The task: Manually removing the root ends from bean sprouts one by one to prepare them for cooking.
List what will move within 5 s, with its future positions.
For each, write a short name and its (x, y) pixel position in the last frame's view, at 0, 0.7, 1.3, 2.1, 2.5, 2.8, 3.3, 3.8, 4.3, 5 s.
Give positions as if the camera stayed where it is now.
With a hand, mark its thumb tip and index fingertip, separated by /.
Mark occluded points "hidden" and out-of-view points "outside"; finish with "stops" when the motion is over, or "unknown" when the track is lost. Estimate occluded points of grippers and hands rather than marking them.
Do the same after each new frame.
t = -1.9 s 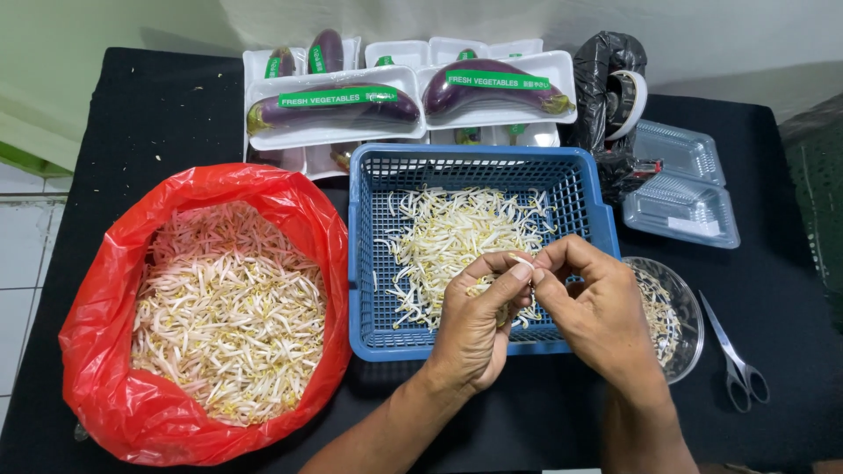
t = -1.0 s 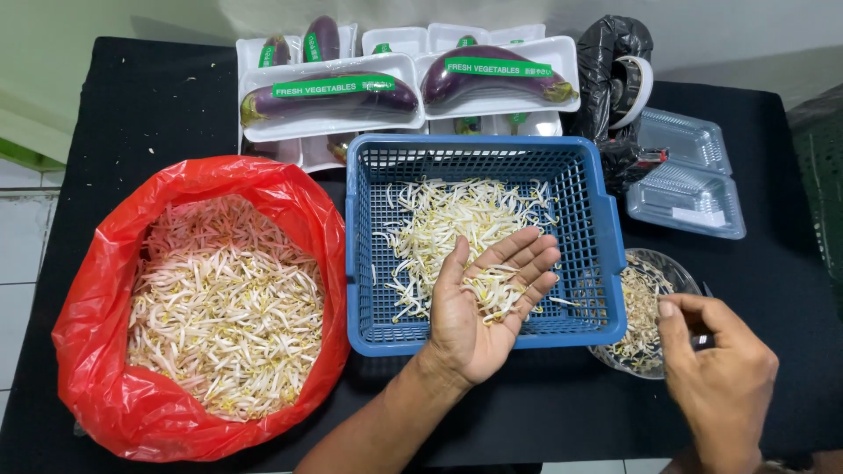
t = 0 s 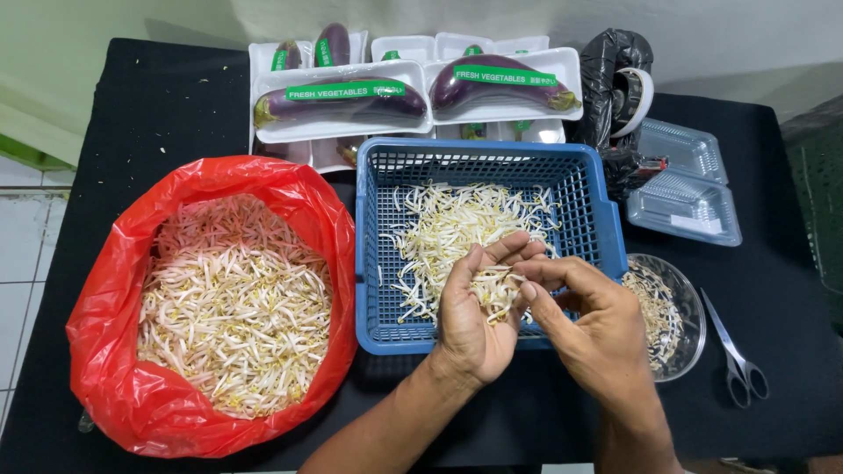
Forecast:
handful of bean sprouts: (494, 290) (508, 302) (505, 302) (515, 308) (515, 310) (505, 301) (513, 301) (510, 301) (514, 306) (516, 313)
left hand: (475, 246)/(523, 237) (526, 266)/(523, 263) (525, 265)/(524, 264) (539, 269)/(540, 265) (538, 267)/(540, 265) (494, 250)/(542, 252) (499, 250)/(559, 251) (507, 259)/(546, 253) (539, 274)/(537, 265) (539, 271)/(540, 272)
right hand: (523, 290)/(519, 272) (665, 295)/(653, 299) (545, 282)/(546, 280) (550, 278)/(552, 277) (553, 280)/(552, 278) (671, 301)/(655, 315) (585, 333)/(588, 319) (546, 318)/(547, 308) (567, 285)/(556, 267) (554, 280)/(553, 279)

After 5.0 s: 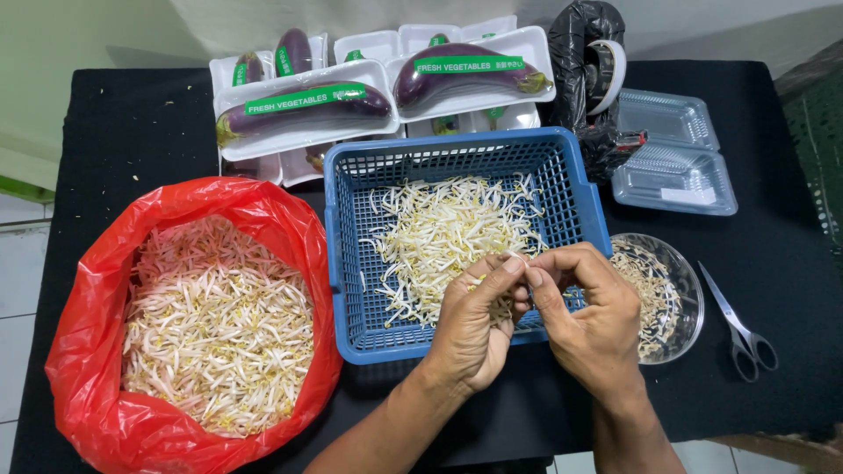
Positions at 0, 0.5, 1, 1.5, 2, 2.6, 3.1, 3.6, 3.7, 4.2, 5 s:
single bean sprout: hidden hidden hidden hidden hidden hidden hidden (522, 278) (533, 270) (547, 261) hidden
left hand: (518, 261)/(520, 262) (509, 255)/(508, 260) (510, 260)/(507, 256) (466, 241)/(518, 246) (480, 244)/(544, 237) (493, 248)/(551, 241) (516, 275)/(553, 248) (500, 260)/(549, 242) (502, 261)/(544, 241) (503, 261)/(537, 244) (512, 254)/(520, 265)
right hand: (531, 270)/(531, 268) (648, 298)/(657, 280) (530, 264)/(528, 259) (651, 284)/(641, 301) (575, 297)/(574, 280) (538, 283)/(544, 271) (549, 280)/(548, 267) (542, 281)/(548, 279) (545, 282)/(551, 280) (559, 274)/(564, 269) (626, 275)/(620, 279)

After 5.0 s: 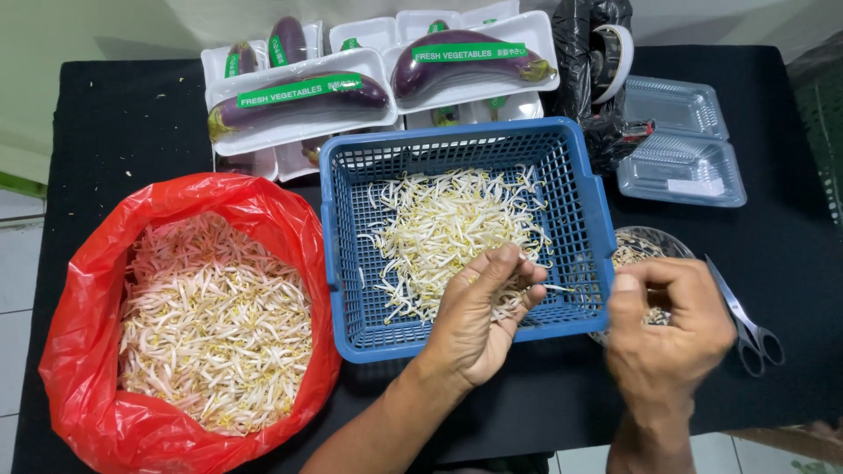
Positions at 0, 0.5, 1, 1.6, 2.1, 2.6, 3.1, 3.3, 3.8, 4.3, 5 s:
single bean sprout: hidden hidden hidden hidden hidden hidden hidden (528, 261) (544, 252) (524, 255) (528, 257)
left hand: (512, 250)/(520, 261) (473, 235)/(552, 237) (515, 259)/(544, 245) (552, 282)/(554, 265) (552, 276)/(551, 272) (473, 236)/(549, 238) (476, 238)/(541, 246) (504, 254)/(537, 247) (544, 281)/(546, 254) (531, 267)/(530, 255) (534, 269)/(529, 265)
right hand: (629, 271)/(623, 274) (562, 297)/(565, 268) (541, 289)/(538, 269) (572, 266)/(572, 279) (563, 275)/(562, 282) (680, 296)/(685, 268) (514, 277)/(507, 262) (531, 274)/(526, 251) (555, 261)/(560, 237) (539, 265)/(545, 263) (536, 269)/(543, 273)

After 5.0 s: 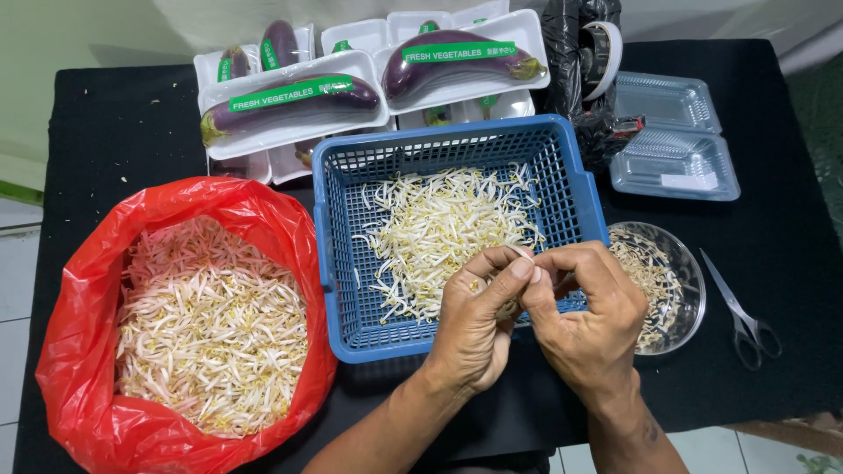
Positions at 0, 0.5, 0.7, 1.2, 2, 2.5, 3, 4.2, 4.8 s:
handful of bean sprouts: (502, 305) (485, 291) (492, 291) (501, 276) (498, 292) (499, 289) (484, 281) (498, 254) (496, 251)
left hand: (528, 265)/(523, 262) (452, 233)/(515, 227) (450, 226)/(530, 221) (464, 210)/(542, 208) (530, 250)/(527, 259) (527, 252)/(523, 258) (441, 217)/(521, 214) (462, 185)/(552, 184) (483, 198)/(535, 190)
right hand: (529, 265)/(536, 268) (624, 268)/(631, 298) (633, 279)/(630, 273) (539, 272)/(542, 264) (541, 253)/(542, 244) (539, 262)/(539, 261) (654, 285)/(666, 247) (519, 261)/(516, 251) (514, 256)/(517, 240)

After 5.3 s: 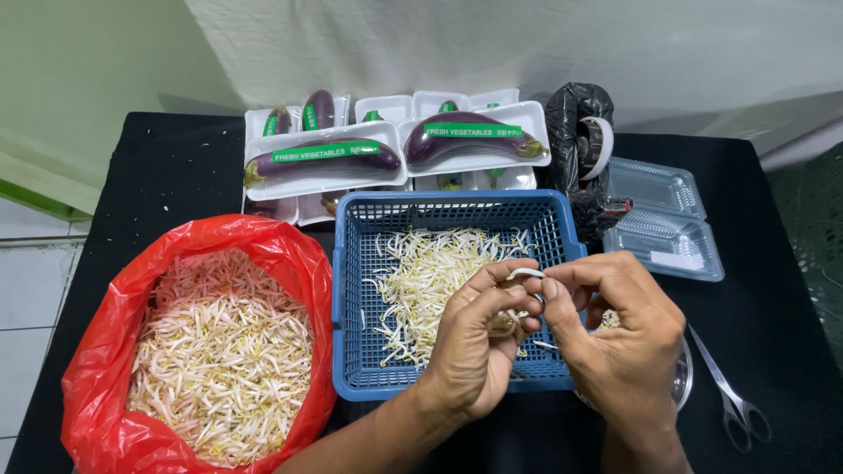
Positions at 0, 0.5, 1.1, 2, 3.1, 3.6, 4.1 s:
handful of bean sprouts: (506, 316) (508, 331) (498, 314) (497, 317) (499, 323) (506, 322) (511, 333)
left hand: (527, 291)/(534, 266) (535, 292)/(531, 286) (455, 246)/(545, 252) (494, 272)/(537, 268) (529, 286)/(527, 283) (467, 252)/(558, 264) (480, 260)/(563, 274)
right hand: (545, 279)/(547, 282) (548, 286)/(550, 300) (642, 348)/(637, 339) (537, 304)/(529, 278) (552, 281)/(545, 296) (646, 357)/(653, 335) (525, 334)/(507, 307)

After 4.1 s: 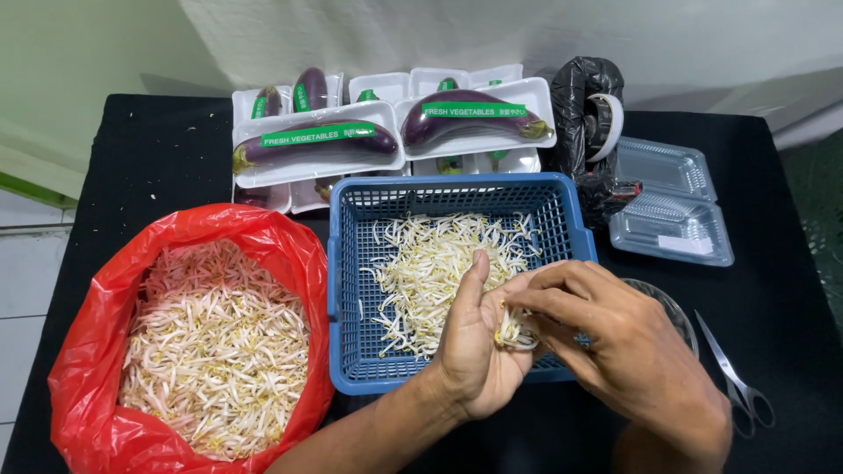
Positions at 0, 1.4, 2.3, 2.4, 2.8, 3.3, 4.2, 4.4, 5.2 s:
single bean sprout: hidden hidden hidden hidden hidden (543, 282) (560, 291) (545, 284) hidden
left hand: (482, 252)/(568, 266) (535, 278)/(532, 274) (463, 248)/(563, 254) (460, 250)/(559, 251) (459, 249)/(544, 240) (524, 277)/(543, 278) (552, 288)/(554, 297) (532, 274)/(546, 297) (456, 252)/(550, 253)
right hand: (528, 331)/(510, 303) (547, 277)/(551, 282) (594, 360)/(593, 343) (544, 356)/(550, 325) (531, 313)/(538, 316) (556, 278)/(555, 278) (565, 293)/(571, 297) (591, 313)/(593, 335) (522, 355)/(519, 337)

